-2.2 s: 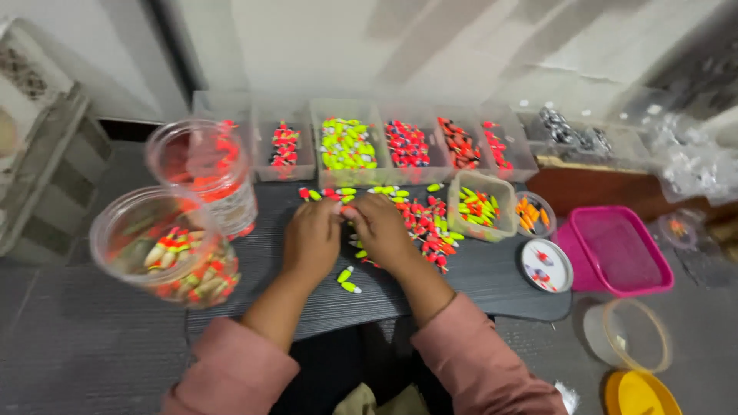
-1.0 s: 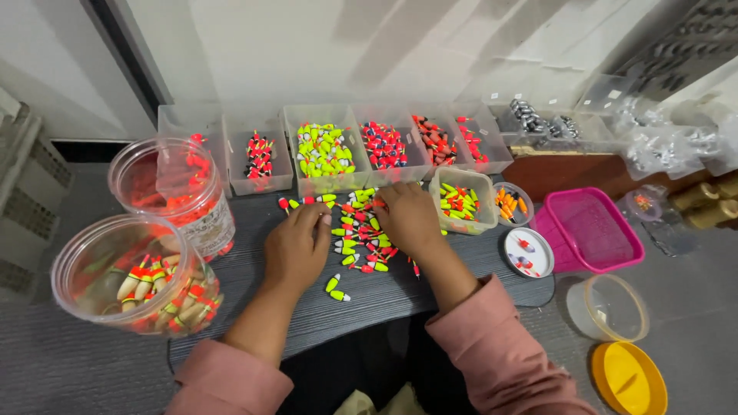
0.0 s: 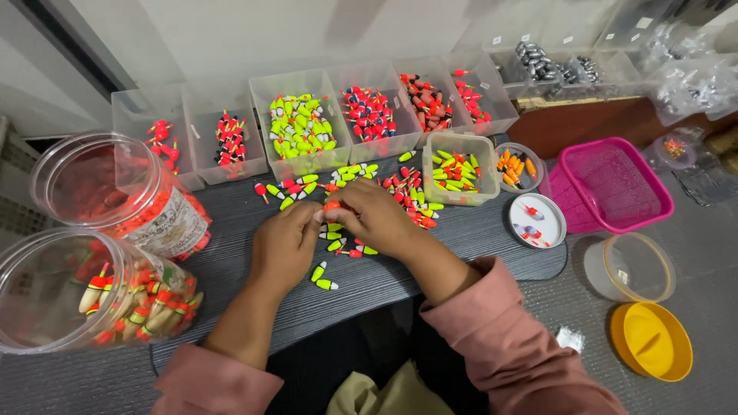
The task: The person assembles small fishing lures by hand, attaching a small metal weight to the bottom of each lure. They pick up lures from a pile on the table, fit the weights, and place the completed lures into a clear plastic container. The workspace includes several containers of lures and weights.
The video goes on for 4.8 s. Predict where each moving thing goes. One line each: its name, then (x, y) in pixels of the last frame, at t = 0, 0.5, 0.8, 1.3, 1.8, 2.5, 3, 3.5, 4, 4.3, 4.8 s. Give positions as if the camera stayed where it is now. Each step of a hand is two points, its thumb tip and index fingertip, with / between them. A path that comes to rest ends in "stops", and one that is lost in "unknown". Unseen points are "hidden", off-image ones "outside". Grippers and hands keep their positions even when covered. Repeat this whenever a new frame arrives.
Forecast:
small orange-red fishing float: (331, 207) (327, 204) (325, 209) (228, 100) hidden hidden hidden hidden hidden hidden hidden
left hand: (318, 213)/(324, 217) (314, 211)/(321, 216) (314, 212)/(321, 213) (263, 205)/(281, 208) (289, 202)/(290, 189) (306, 205)/(307, 205) (301, 203)/(302, 205) (298, 203)/(299, 202) (280, 206)/(284, 211) (294, 204)/(297, 203) (324, 219)/(325, 212)
right hand: (328, 213)/(325, 202) (327, 215)/(323, 196) (327, 208)/(328, 202) (220, 112)/(224, 91) (326, 195)/(329, 187) (312, 204)/(317, 196) (312, 207)/(312, 194) (309, 206)/(308, 196) (139, 178)/(150, 143) (387, 207)/(385, 194) (401, 229)/(406, 215)

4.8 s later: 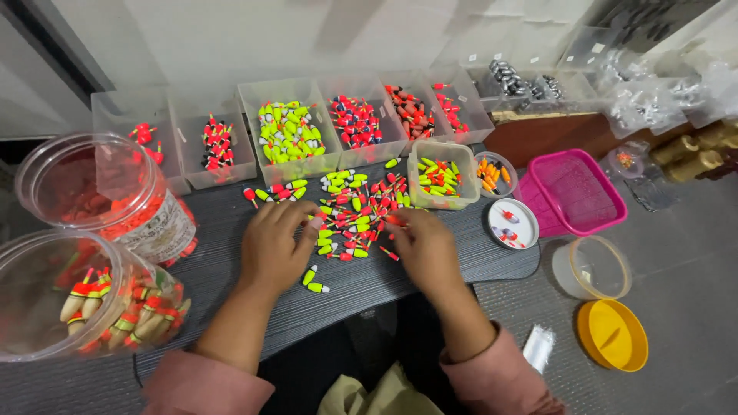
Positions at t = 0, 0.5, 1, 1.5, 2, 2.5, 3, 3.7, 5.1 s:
small orange-red fishing float: hidden (338, 229) (335, 223) (319, 190) hidden hidden hidden hidden hidden
small red and black fishing float: hidden hidden hidden hidden hidden (340, 233) (342, 228) (334, 229) (279, 195)
left hand: (317, 219)/(318, 212) (326, 230)/(329, 230) (322, 223)/(322, 227) (296, 211)/(300, 197) (278, 210)/(280, 193) (326, 236)/(326, 230) (331, 232)/(332, 236) (329, 228)/(330, 233) (228, 209)/(240, 204)
right hand: (389, 229)/(393, 216) (338, 235)/(336, 218) (335, 234)/(336, 214) (318, 201)/(322, 193) (299, 233)/(302, 220) (337, 243)/(336, 228) (335, 242)/(340, 221) (336, 233)/(338, 226) (281, 200)/(281, 190)

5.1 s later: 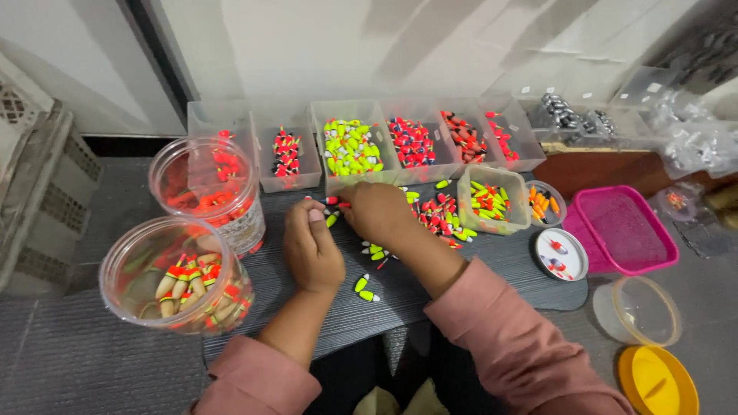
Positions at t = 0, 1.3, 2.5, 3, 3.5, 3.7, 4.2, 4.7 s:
small red and black fishing float: hidden hidden hidden (375, 217) (375, 218) (373, 218) (320, 168) hidden
left hand: (311, 213)/(319, 209) (373, 221)/(367, 206) (372, 219)/(372, 211) (375, 222)/(372, 228) (371, 218)/(370, 224) (374, 220)/(369, 216) (336, 209)/(334, 214) (311, 219)/(322, 220)
right hand: (346, 210)/(346, 201) (398, 206)/(386, 196) (424, 206)/(422, 197) (379, 215)/(368, 209) (378, 213)/(367, 203) (379, 211)/(368, 203) (325, 159)/(320, 152) (336, 148)/(330, 142)

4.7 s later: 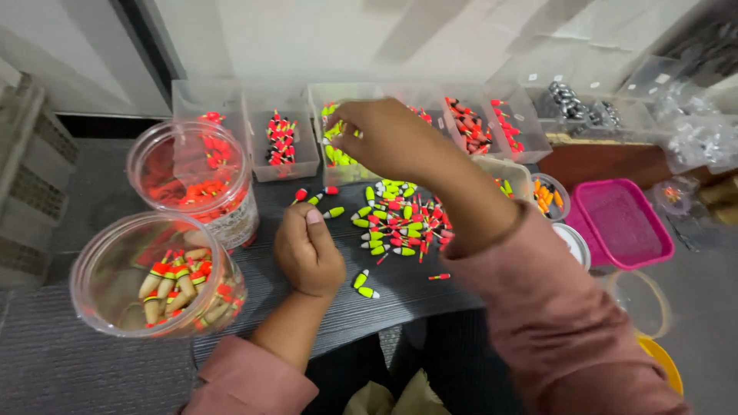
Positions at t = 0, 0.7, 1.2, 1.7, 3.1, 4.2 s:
left hand: (307, 215)/(319, 215) (343, 213)/(348, 220) (385, 234)/(388, 233) (397, 249)/(400, 244) (377, 181)/(370, 166) (392, 217)/(393, 210)
right hand: (335, 137)/(328, 130) (444, 276)/(448, 269) (414, 242)/(414, 236) (409, 245)/(410, 241) (399, 240)/(403, 227) (402, 202)/(395, 192)

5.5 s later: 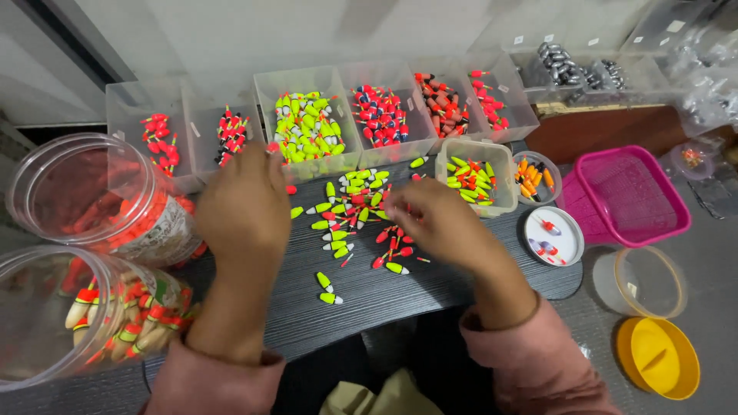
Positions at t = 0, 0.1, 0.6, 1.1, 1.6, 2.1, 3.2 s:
small red and black fishing float: (272, 148) (255, 142) hidden hidden hidden hidden hidden
small red and black fishing float: hidden hidden hidden (354, 200) (358, 195) (275, 154) hidden
left hand: (277, 158)/(264, 156) (262, 153)/(244, 152) (341, 193)/(345, 182) (356, 200)/(354, 195) (351, 196)/(354, 189) (280, 168)/(274, 158) (356, 205)/(353, 198)
right hand: (389, 214)/(385, 205) (394, 239)/(385, 234) (369, 212)/(367, 201) (364, 191)/(358, 195) (365, 192)/(359, 195) (359, 205)/(361, 197) (370, 192)/(361, 190)

